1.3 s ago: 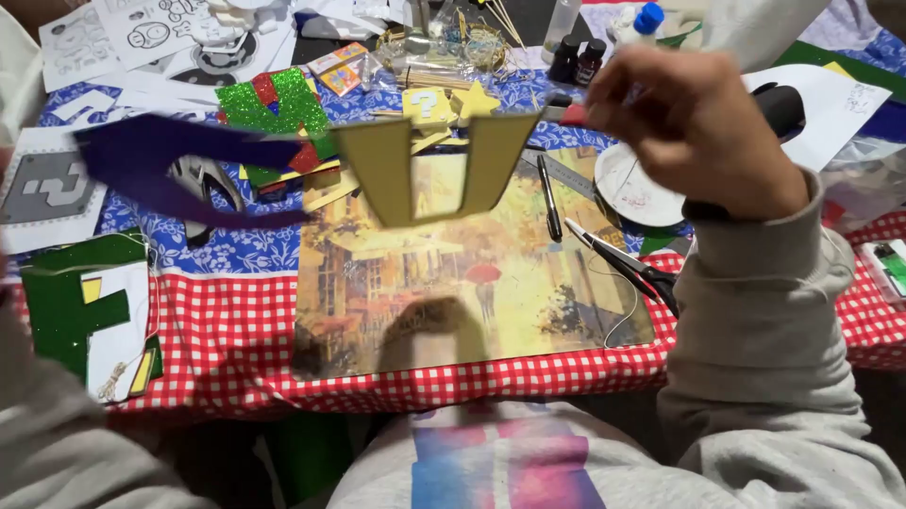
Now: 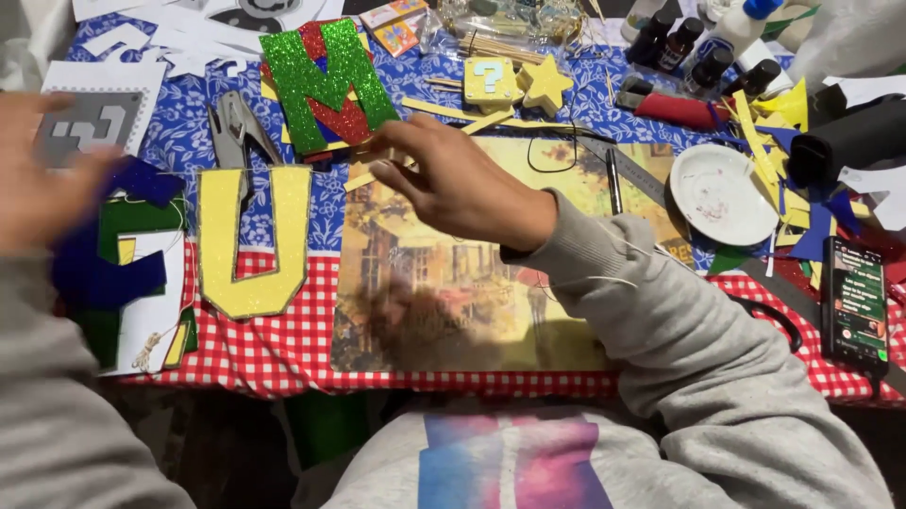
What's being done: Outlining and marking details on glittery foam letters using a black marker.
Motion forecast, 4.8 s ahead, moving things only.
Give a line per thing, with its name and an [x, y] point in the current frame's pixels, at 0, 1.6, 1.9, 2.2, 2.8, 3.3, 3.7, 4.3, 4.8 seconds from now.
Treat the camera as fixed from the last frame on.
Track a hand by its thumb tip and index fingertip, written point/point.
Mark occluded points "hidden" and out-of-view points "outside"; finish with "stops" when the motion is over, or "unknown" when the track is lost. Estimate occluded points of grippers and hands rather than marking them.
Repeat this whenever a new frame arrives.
green glitter foam letter M: [326, 85] [326, 85] [326, 85] [311, 84] [308, 85] [515, 296] [548, 340] [526, 330] [519, 340]
black marker pen: [614, 185] [614, 185] [614, 185] [614, 185] [614, 185] [614, 185] [614, 185] [641, 365] [750, 397]
black marker cap: [601, 217] [601, 217] [601, 217] [601, 217] [601, 217] [601, 217] [601, 217] [589, 380] [574, 398]
dark blue foam letter C: [113, 238] [124, 208] [124, 208] [124, 208] [124, 208] [124, 208] hidden hidden hidden
thin white string: [212, 170] [211, 243] [301, 272] [301, 269] [295, 265] [311, 355] stops
right hand: [374, 187]/[374, 168] [293, 233]/[285, 222] [349, 135]/[357, 112] [357, 117]/[384, 103] [349, 105]/[373, 101] [574, 320]/[576, 297] [601, 289]/[620, 297] [597, 378]/[604, 365] [716, 416]/[706, 405]

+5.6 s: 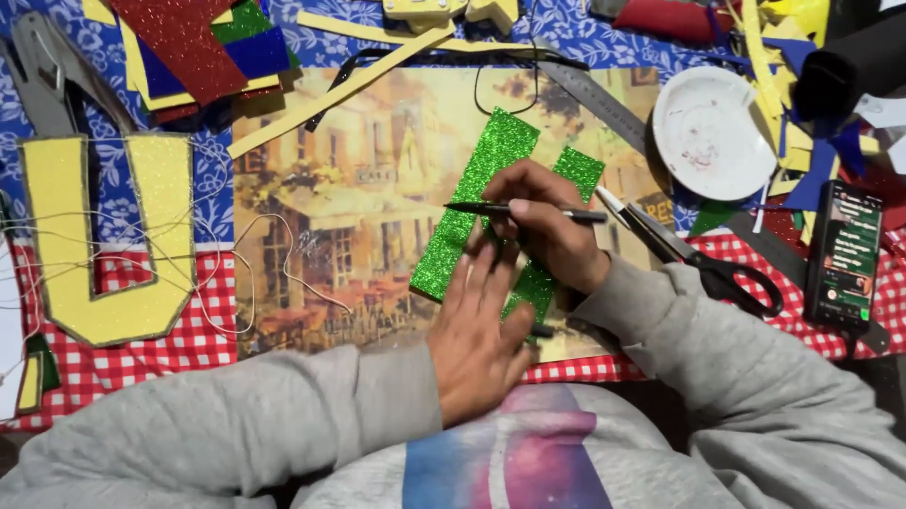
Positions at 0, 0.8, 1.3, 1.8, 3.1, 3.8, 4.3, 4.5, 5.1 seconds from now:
green glitter foam letter M: [495, 219] [514, 214] stops
black marker pen: [527, 212] [486, 274] [481, 274] [480, 273] [493, 266] [481, 283] [495, 263] [504, 250] [525, 214]
black marker cap: [541, 331] [530, 348] [534, 347] stops
left hand: [531, 354]/[526, 307] [516, 356]/[503, 328] [522, 357]/[500, 309] [521, 358]/[512, 335] [510, 354]/[505, 340] [527, 361]/[507, 324] [521, 360]/[506, 342] [508, 354]/[502, 337] [508, 354]/[501, 334]
right hand: [521, 206]/[493, 193] [484, 283]/[483, 269] [479, 291]/[482, 277] [481, 295]/[481, 279] [493, 266]/[502, 260] [484, 295]/[486, 282] [489, 286]/[489, 275] [501, 253]/[504, 249] [511, 236]/[514, 235]

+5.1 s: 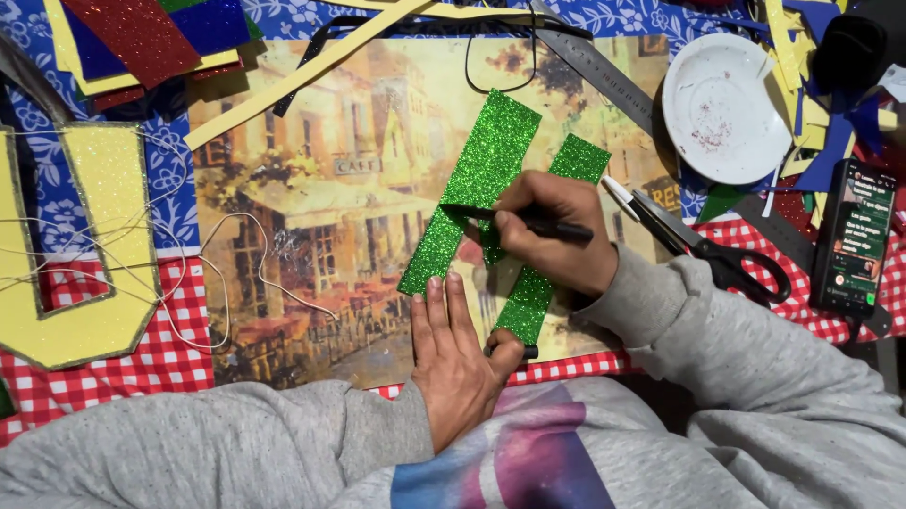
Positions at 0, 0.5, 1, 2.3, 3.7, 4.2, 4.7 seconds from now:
green glitter foam letter M: [503, 215] [491, 238] [495, 252] [495, 253] [496, 256] [495, 254] [479, 275]
black marker pen: [517, 221] [528, 214] [520, 263] [508, 267] [528, 207] [546, 201] [531, 239]
black marker cap: [528, 351] [530, 348] [529, 350] [526, 347] [526, 349] [525, 344] [518, 323]
left hand: [496, 352]/[488, 332] [502, 360]/[491, 329] [530, 384]/[492, 333] [527, 378]/[485, 334] [528, 380]/[484, 337] [527, 380]/[486, 330] [516, 351]/[495, 309]
right hand: [498, 235]/[501, 234] [504, 210]/[500, 203] [496, 255]/[496, 245] [486, 261]/[492, 248] [497, 229]/[501, 221] [507, 214]/[510, 208] [489, 233]/[486, 222]

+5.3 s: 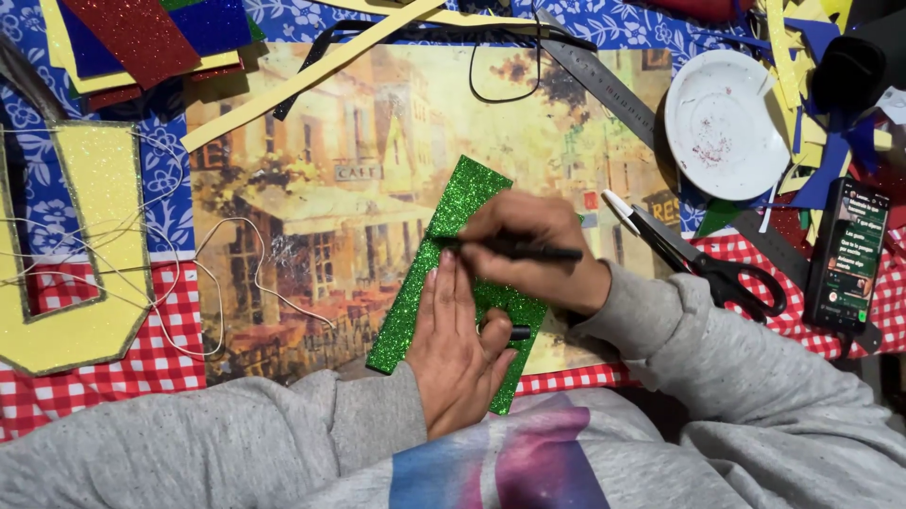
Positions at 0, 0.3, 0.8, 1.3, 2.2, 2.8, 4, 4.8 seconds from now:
black marker pen: [507, 247] [517, 225] [523, 217] [514, 226] [535, 184] [534, 187] [533, 186] [516, 229]
right hand: [475, 256]/[471, 238] [477, 245]/[476, 231] [483, 229]/[485, 215] [483, 227]/[484, 212] [494, 192]/[496, 185] [498, 184]/[501, 177] [495, 181]/[499, 174] [483, 228]/[487, 214]

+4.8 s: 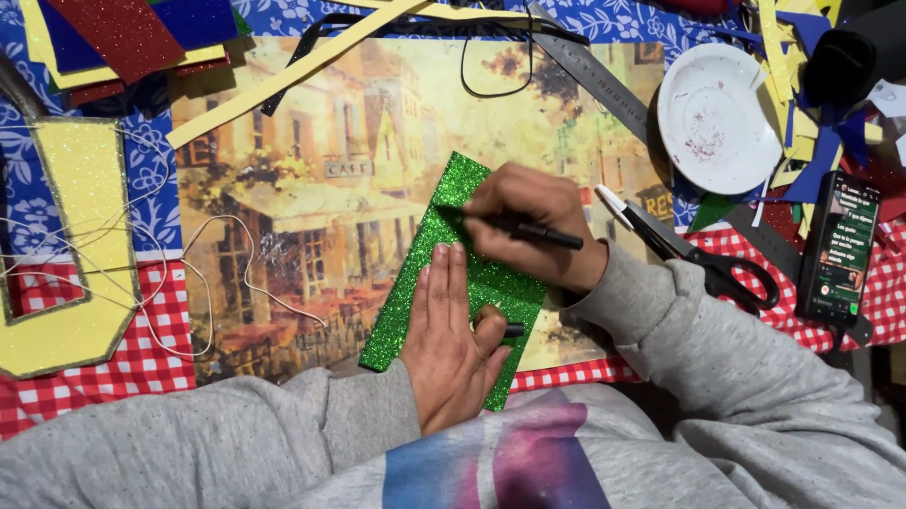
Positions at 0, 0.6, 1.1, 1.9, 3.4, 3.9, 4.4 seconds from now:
green glitter foam letter M: [473, 274] [473, 273] [473, 274] [481, 239] [497, 213] [504, 209] [503, 205]
black marker pen: [510, 226] [505, 241] [495, 255] [516, 215] [525, 207] [501, 259] [498, 265]
left hand: [507, 353]/[488, 315] [507, 352]/[485, 318] [507, 352]/[484, 321] [514, 371]/[481, 325] [522, 385]/[485, 336] [520, 380]/[477, 339] [519, 376]/[476, 333]
right hand: [476, 226]/[479, 211] [468, 237]/[474, 221] [466, 246]/[469, 228] [480, 213]/[486, 203] [486, 207]/[492, 201] [472, 244]/[475, 230] [461, 259]/[468, 244]

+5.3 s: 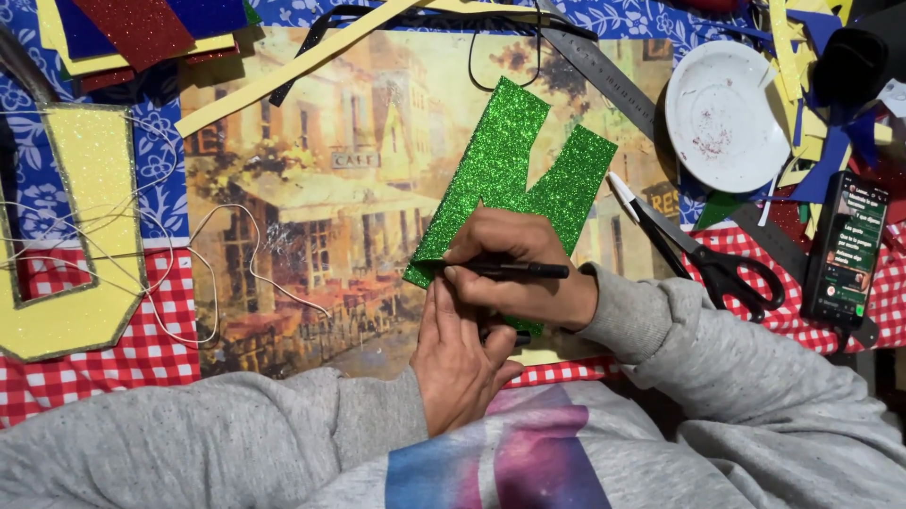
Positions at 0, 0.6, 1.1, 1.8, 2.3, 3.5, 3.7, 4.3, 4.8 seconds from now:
green glitter foam letter M: [514, 201] [514, 199] [512, 201] [508, 203] [456, 194] [497, 256] [486, 251] [497, 209] [519, 254]
black marker pen: [491, 267] [486, 276] [488, 277] [556, 214] [535, 212] [615, 137] [567, 174] [500, 169] [552, 189]
black marker cap: [521, 338] [521, 338] [520, 339] [519, 338] [512, 291] [503, 311] [479, 323] [513, 320] [549, 313]
left hand: [520, 372]/[489, 328] [518, 371]/[499, 317] [520, 374]/[486, 332] [520, 371]/[481, 333] [488, 312]/[472, 266] [499, 351]/[465, 287] [480, 361]/[461, 302] [499, 330]/[493, 291] [539, 339]/[519, 292]
right hand: [453, 287]/[455, 271] [451, 295]/[452, 275] [455, 283]/[455, 266] [502, 219]/[507, 214] [509, 211]/[530, 166] [578, 121]/[600, 97] [528, 185]/[555, 132] [496, 211]/[461, 155] [515, 182]/[508, 162]

